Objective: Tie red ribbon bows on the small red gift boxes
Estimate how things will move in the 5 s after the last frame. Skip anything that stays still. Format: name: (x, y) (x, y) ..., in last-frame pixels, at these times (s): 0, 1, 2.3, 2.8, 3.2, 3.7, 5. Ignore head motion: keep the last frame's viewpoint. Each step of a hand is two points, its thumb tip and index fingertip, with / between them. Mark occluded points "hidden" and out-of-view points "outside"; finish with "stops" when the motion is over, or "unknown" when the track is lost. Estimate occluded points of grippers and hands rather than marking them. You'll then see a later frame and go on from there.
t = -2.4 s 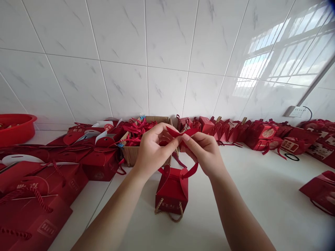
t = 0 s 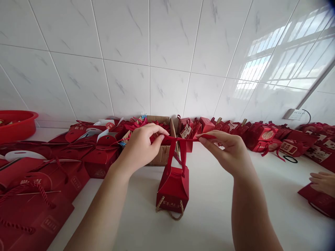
small red gift box with gold rope handles: (173, 190) (173, 190) (173, 190) (189, 183) (188, 181) (186, 183) (185, 190)
red satin ribbon: (179, 140) (180, 177) (183, 178) (184, 175) (185, 176) stops
left hand: (164, 135)/(169, 136) (139, 156)/(136, 158) (155, 167)/(152, 173) (178, 176)/(176, 164) (175, 171)/(170, 160) (176, 171)/(171, 179) (175, 175)/(162, 181)
right hand: (201, 140)/(197, 140) (229, 185)/(232, 195) (215, 167)/(211, 166) (188, 188)/(183, 164) (190, 186)/(186, 160) (192, 175)/(197, 171) (204, 178)/(201, 183)

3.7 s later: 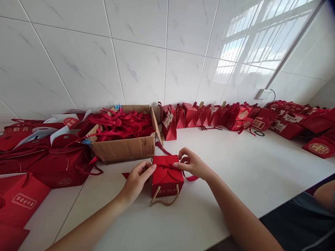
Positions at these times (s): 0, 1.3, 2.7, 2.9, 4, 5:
small red gift box with gold rope handles: (167, 176) (167, 183) stops
left hand: (157, 165)/(152, 174) (156, 169)/(142, 179) (165, 157)/(158, 158) (162, 167)/(151, 166) (177, 161)/(169, 171) (172, 164)/(168, 164)
right hand: (174, 165)/(180, 160) (186, 167)/(184, 172) (174, 163)/(173, 167) (174, 163)/(171, 165) (171, 170)/(168, 176) (172, 163)/(172, 165)

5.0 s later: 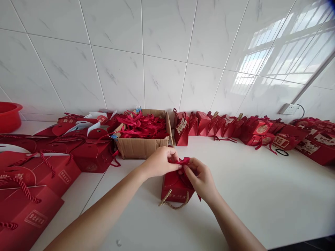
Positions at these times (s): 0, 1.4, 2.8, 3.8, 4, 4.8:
small red gift box with gold rope handles: (177, 185) (177, 185) (177, 184) (176, 187) (174, 189) (173, 191)
red satin ribbon: (183, 164) (182, 165) (181, 164) (180, 166) (181, 171) (182, 179)
left hand: (183, 166)/(179, 166) (183, 166)/(180, 160) (179, 166)/(183, 161) (178, 171)/(174, 172) (179, 171)/(175, 171) (174, 172)/(177, 169)
right hand: (184, 165)/(183, 167) (184, 167)/(191, 166) (181, 168)/(179, 172) (183, 166)/(178, 175) (185, 164)/(185, 172) (204, 186)/(198, 182)

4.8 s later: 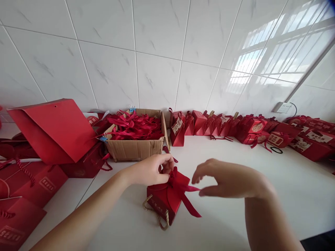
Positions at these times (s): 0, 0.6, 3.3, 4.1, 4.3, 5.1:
left hand: (168, 177)/(171, 174) (172, 175)/(172, 162) (173, 173)/(161, 177) (182, 176)/(163, 173) (182, 177)/(164, 174) (182, 178)/(167, 179)
right hand: (200, 192)/(194, 186) (182, 176)/(178, 171) unknown

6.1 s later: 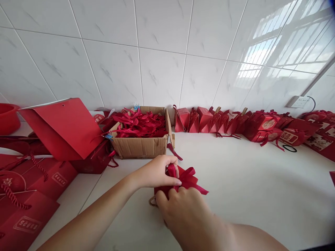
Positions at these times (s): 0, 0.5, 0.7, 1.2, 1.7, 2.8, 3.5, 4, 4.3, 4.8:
red satin ribbon: (182, 179) (182, 180) (183, 181) (182, 181) (181, 183) (179, 182) (178, 185) (175, 184) (175, 184) (181, 183)
left hand: (183, 185)/(176, 178) (182, 185)/(177, 179) (182, 185)/(177, 180) (181, 183)/(177, 179) (186, 182)/(178, 179) (185, 167)/(171, 171) (179, 160)/(177, 170) (179, 157)/(177, 169) (179, 157)/(178, 166) (185, 175)/(174, 174)
right hand: (170, 212)/(164, 202) (165, 224)/(163, 223) (165, 227)/(163, 226) (167, 229)/(168, 230) (191, 181)/(196, 175) (192, 167)/(193, 166) (174, 183)/(185, 183) (176, 181)/(186, 180) (175, 177)/(184, 177) (202, 188)/(203, 186)

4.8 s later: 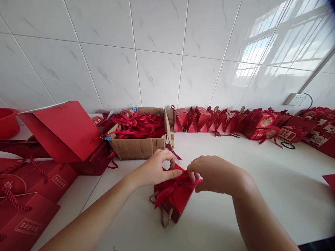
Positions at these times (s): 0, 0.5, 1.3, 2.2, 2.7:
left hand: (183, 174)/(172, 174) (184, 178)/(175, 181) (181, 175)/(174, 178) (164, 187)/(151, 202) (167, 196)/(154, 210)
right hand: (199, 186)/(200, 184) (199, 176)/(199, 182) (202, 197)/(205, 204) (170, 179)/(177, 177) (181, 150)/(182, 158)

